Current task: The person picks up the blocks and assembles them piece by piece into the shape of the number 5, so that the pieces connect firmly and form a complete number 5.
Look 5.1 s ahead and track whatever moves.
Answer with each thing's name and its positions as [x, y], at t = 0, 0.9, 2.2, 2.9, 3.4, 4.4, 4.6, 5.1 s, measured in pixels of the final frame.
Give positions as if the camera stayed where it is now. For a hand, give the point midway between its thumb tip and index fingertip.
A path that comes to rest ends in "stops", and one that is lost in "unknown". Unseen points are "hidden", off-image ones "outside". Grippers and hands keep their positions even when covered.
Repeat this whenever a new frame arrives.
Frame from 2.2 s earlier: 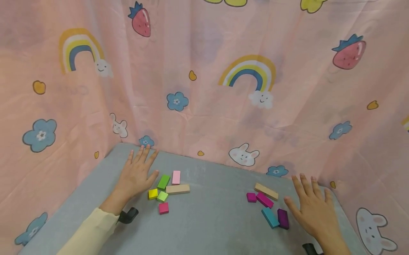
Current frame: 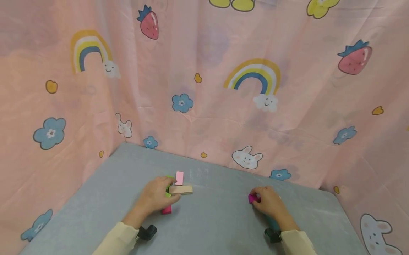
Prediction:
small magenta cube: [253, 199] [239, 187] stops
long plain wooden block: [181, 190] [181, 190] [200, 182] [218, 181] [221, 184] stops
left hand: [184, 188] [183, 189] [201, 181] [219, 179] [222, 182] [219, 177] [212, 176] [192, 178]
right hand: [256, 197] [243, 185] stops

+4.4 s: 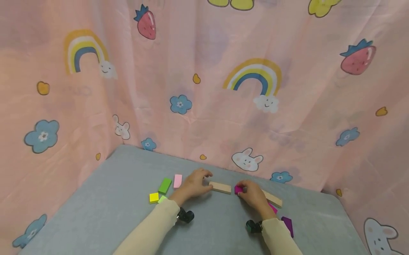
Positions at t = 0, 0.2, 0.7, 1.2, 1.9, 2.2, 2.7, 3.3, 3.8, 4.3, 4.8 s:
light pink block: [178, 181] [178, 181] [178, 181] [177, 182] [178, 181] [184, 183] [195, 188] [201, 190] stops
left hand: [218, 180] [212, 179] [191, 181] [186, 180] [186, 181] [191, 183] [202, 188] [208, 189] [209, 190] [207, 188] [193, 179]

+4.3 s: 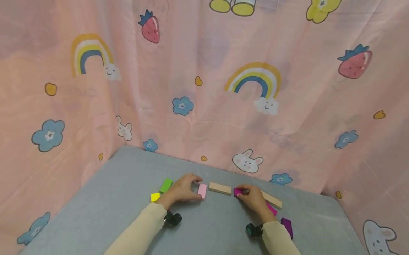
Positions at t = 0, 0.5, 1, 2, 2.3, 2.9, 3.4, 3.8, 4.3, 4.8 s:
green rectangular block: [166, 186] [166, 186] [166, 186] [166, 185] [167, 185] [166, 185] [167, 184] [167, 184] [173, 186] [185, 200]
left hand: [208, 188] [194, 179] [180, 178] [176, 184] [176, 184] [176, 184] [177, 184] [177, 184] [183, 186] [195, 199]

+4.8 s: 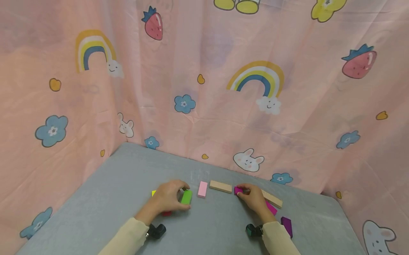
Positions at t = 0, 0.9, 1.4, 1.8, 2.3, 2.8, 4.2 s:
green rectangular block: [187, 198] [198, 207] stops
left hand: [196, 197] [208, 207] [203, 206] stops
right hand: [243, 189] [243, 189] [243, 189] [245, 187] [259, 187] [276, 198] [277, 195]

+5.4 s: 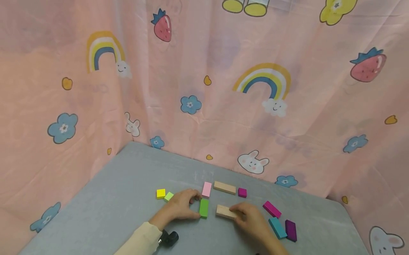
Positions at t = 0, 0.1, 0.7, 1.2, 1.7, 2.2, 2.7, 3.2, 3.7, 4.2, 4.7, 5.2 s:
long magenta block: [272, 210] [272, 210] [272, 210] [272, 210] [272, 210] [272, 210] [272, 210] [272, 208] [272, 207] [271, 206] [265, 204] [256, 213]
right hand: [237, 214] [235, 215] [232, 219] [231, 221] [231, 221] [232, 219] [250, 211] [270, 205] [272, 203] [272, 204] [266, 200] [257, 209]

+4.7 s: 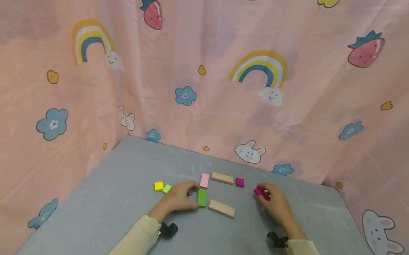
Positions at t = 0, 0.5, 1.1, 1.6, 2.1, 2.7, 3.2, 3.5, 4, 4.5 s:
long magenta block: [263, 194] [253, 203] [246, 214] [245, 217] [245, 221] [241, 222] stops
right hand: [263, 190] [254, 198] [247, 210] [245, 214] [245, 219] [242, 220] [245, 217] [255, 210] [268, 207] [273, 209]

